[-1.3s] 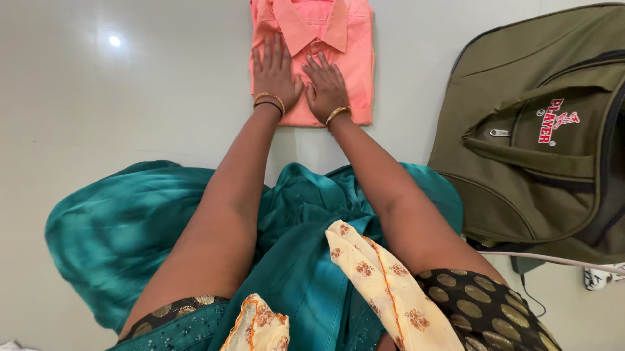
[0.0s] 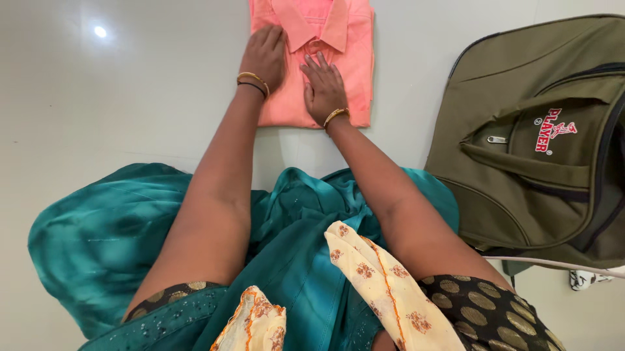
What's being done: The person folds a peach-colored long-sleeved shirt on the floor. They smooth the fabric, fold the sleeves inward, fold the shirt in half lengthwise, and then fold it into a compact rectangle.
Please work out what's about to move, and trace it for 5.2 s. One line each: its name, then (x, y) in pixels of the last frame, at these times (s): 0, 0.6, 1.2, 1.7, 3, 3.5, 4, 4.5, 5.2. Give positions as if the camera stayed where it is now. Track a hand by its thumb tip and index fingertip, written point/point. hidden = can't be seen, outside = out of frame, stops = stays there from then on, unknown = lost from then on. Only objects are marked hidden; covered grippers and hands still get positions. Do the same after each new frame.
folded peach shirt: (311, 55) (311, 55) (311, 55) (311, 55) (311, 55) (312, 147) (327, 161) (345, 159) outside
left hand: (281, 54)/(280, 33) (271, 23)/outside (319, 84)/(312, 51) (296, 79)/(291, 50) (294, 108)/(290, 79) (268, 122)/(233, 97) (288, 121)/(265, 103) (345, 174)/(341, 160) (318, 183)/(276, 138)
right hand: (308, 85)/(301, 66) (308, 82)/(301, 62) (306, 78)/(306, 55) (311, 74)/(316, 55) (344, 79)/(364, 59) (341, 122)/(352, 119) (344, 135)/(340, 123) (328, 132)/(338, 128) (605, 160)/(616, 150)

